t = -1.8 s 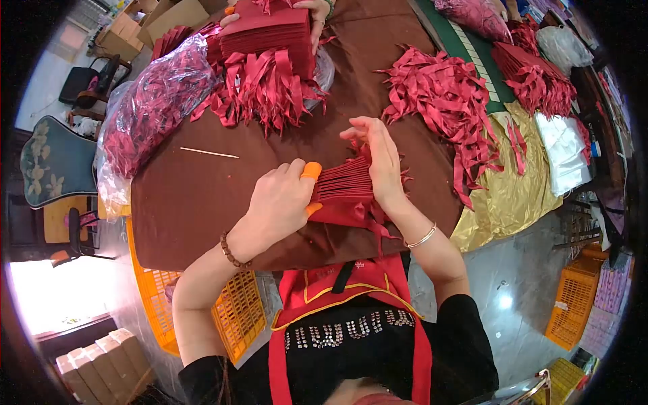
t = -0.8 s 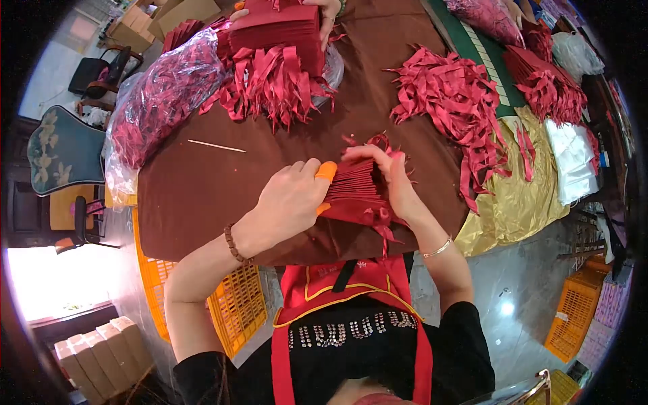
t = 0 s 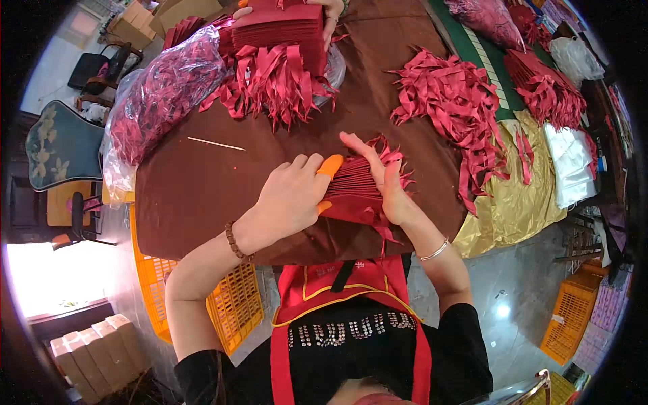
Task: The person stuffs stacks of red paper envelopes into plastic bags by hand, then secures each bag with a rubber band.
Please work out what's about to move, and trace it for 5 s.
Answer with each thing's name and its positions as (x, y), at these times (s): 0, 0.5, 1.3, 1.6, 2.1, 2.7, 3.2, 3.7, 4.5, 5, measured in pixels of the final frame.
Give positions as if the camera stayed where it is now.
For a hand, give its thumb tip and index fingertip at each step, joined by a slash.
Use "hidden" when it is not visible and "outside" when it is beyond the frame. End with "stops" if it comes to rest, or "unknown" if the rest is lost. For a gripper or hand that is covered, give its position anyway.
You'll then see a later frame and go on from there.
stack of red paper envelopes with ribbons: (349, 186) (346, 186) (330, 187) (328, 187) (325, 169) (330, 169) (351, 171) (348, 174) (329, 182) (325, 183)
left hand: (325, 203)/(333, 160) (324, 203)/(331, 167) (317, 210)/(289, 138) (325, 216)/(296, 168) (324, 199)/(291, 149) (304, 207)/(307, 138) (328, 181)/(331, 148) (323, 197)/(302, 153) (303, 201)/(299, 168) (306, 190)/(302, 164)
right hand: (394, 168)/(350, 135) (393, 170)/(349, 139) (343, 200)/(351, 167) (341, 198)/(356, 165) (342, 185)/(355, 140) (346, 183)/(357, 149) (348, 184)/(357, 151) (360, 214)/(364, 183) (386, 170)/(357, 167) (359, 197)/(339, 174)

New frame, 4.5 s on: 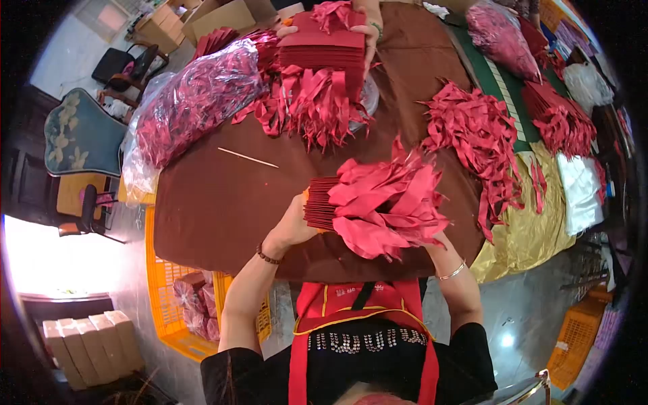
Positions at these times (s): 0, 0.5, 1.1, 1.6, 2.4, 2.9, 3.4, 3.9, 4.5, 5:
stack of red paper envelopes with ribbons: (362, 206) (359, 206) (356, 206) (359, 213) (362, 205) (359, 183) (367, 182) (364, 186) (362, 185) (361, 175)
left hand: (340, 222)/(339, 190) (340, 211)/(338, 187) (344, 245)/(313, 165) (343, 233)/(321, 198) (338, 220)/(324, 181) (348, 199)/(333, 168) (349, 199)/(339, 172) (338, 193)/(337, 173) (347, 193)/(342, 175) (354, 188)/(334, 159)
right hand: (413, 198)/(387, 193) (391, 222)/(371, 198) (377, 210)/(375, 187) (364, 220)/(363, 188) (375, 211)/(371, 187) (376, 196)/(375, 170) (389, 188)/(383, 169) (380, 205)/(370, 185) (374, 195)/(370, 163) (376, 196)/(379, 174)

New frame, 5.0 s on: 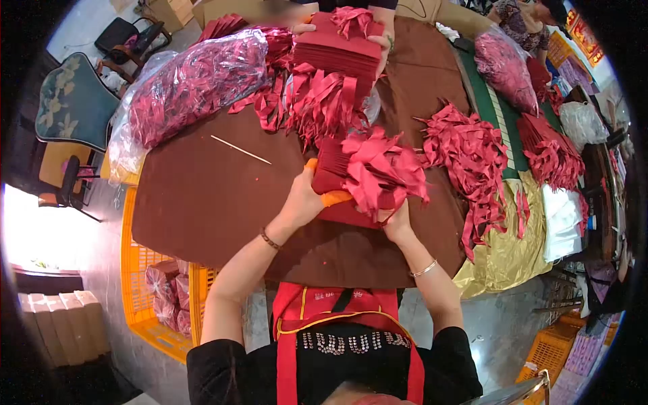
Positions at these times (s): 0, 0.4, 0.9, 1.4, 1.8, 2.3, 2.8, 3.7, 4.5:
stack of red paper envelopes with ribbons: (356, 182) (372, 182) (403, 173) (377, 211) (362, 221) (348, 220) (365, 204) (339, 168) (191, 56)
left hand: (350, 195)/(332, 163) (363, 204)/(340, 151) (373, 182)/(382, 151) (364, 214)/(356, 188) (351, 222)/(351, 194) (274, 153)/(316, 154) (311, 226)/(308, 173) (325, 208)/(314, 177) (162, 76)/(160, 64)
right hand: (368, 205)/(372, 184) (359, 210)/(375, 179) (363, 282)/(376, 266) (378, 222)/(379, 151) (372, 227)/(363, 156) (369, 231)/(366, 206) (384, 229)/(394, 193) (346, 199)/(362, 161) (366, 32)/(373, 35)

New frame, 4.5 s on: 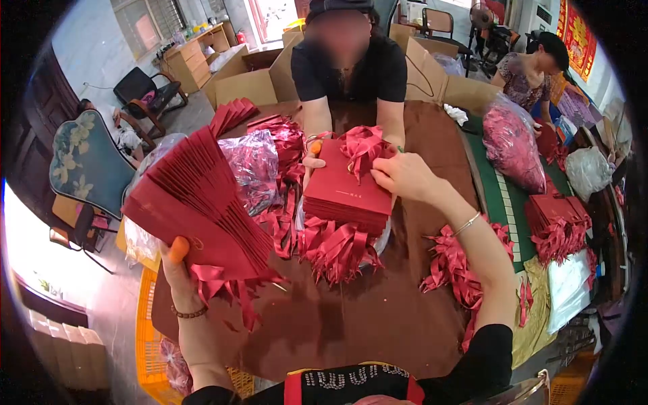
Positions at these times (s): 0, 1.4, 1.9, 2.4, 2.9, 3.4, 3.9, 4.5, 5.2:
stack of red paper envelopes with ribbons: (200, 211) (351, 164) (344, 165) (335, 164) (345, 181) (346, 183) (346, 174) (347, 178) (342, 176)
clear plastic bag: (382, 238) (382, 238) (382, 238) (382, 238) (382, 238) (382, 238) (382, 238) (387, 210) (385, 193)
left hand: (175, 240)/(170, 212) (338, 159)/(341, 157) (331, 165)/(332, 159) (321, 162)/(319, 147) (318, 160)/(308, 142) (327, 173)/(331, 168) (323, 171)/(329, 166) (321, 171)/(326, 171) (319, 171)/(323, 167)
right hand: (377, 172)/(384, 173) (371, 143)/(369, 143) (361, 136)/(361, 143) (373, 126)/(370, 104) (352, 177)/(348, 155) (347, 179)/(355, 146) (399, 169)/(406, 165) (375, 229)/(381, 228) (377, 223)/(375, 212)

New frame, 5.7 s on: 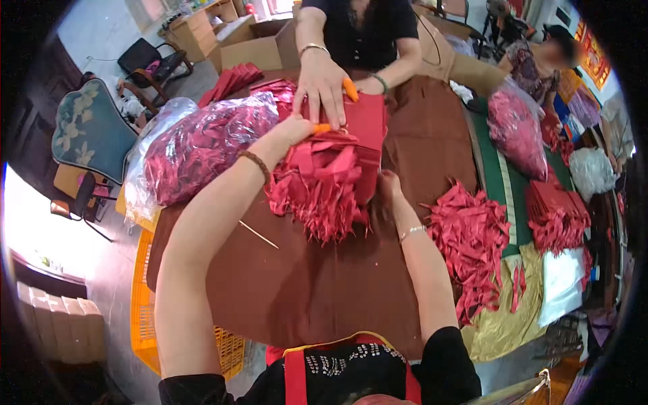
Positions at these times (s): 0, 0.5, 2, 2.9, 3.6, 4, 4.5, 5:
stack of red paper envelopes with ribbons: (339, 130) (341, 130) (345, 133) (351, 132) (346, 132) (352, 130) stops
clear plastic bag: (383, 162) (386, 166) (379, 189) (385, 171) (371, 152) (379, 146) (367, 145) (381, 121)
left hand: (325, 126)/(325, 127) (327, 123)/(334, 123) (329, 123)/(334, 124) (331, 125)/(335, 122) (329, 124)/(339, 121) (331, 122)/(337, 122) (337, 120)/(340, 119) (329, 134)/(329, 126)
right hand: (374, 169)/(371, 171) (373, 195)/(366, 194) (363, 218)/(354, 207) (405, 156)/(395, 155) (347, 195)/(360, 181) (357, 178)/(366, 187) (363, 170)/(374, 173) (384, 127)/(398, 125)

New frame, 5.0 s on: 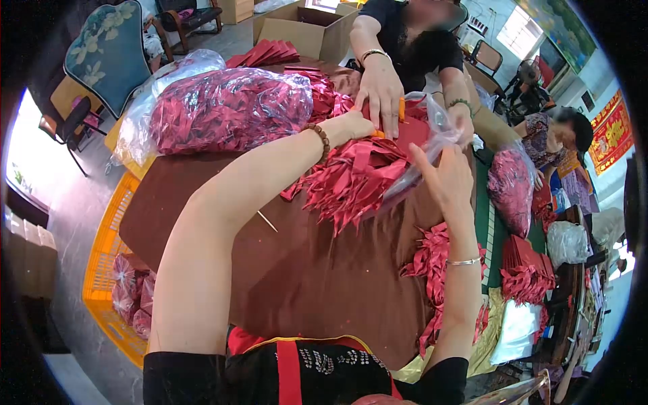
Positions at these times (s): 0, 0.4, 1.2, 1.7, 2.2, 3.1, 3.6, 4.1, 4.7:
clear plastic bag: (430, 147) (420, 143) (405, 124) (395, 132) (392, 131) (390, 132) (386, 134) (357, 156) (378, 148)
left hand: (369, 139)/(368, 132) (379, 130)/(376, 129) (380, 131)/(379, 131) (337, 156)/(337, 157) (311, 176)/(315, 162) (305, 169)/(310, 161) (290, 200)/(297, 194) (310, 167)/(318, 160) (328, 183)/(345, 175)
right hand: (431, 153)/(440, 155) (422, 142)/(422, 140) (398, 134)/(395, 137) (392, 139)/(394, 143) (393, 139)/(396, 142) (395, 137)/(398, 140) (391, 138)/(395, 142) stops

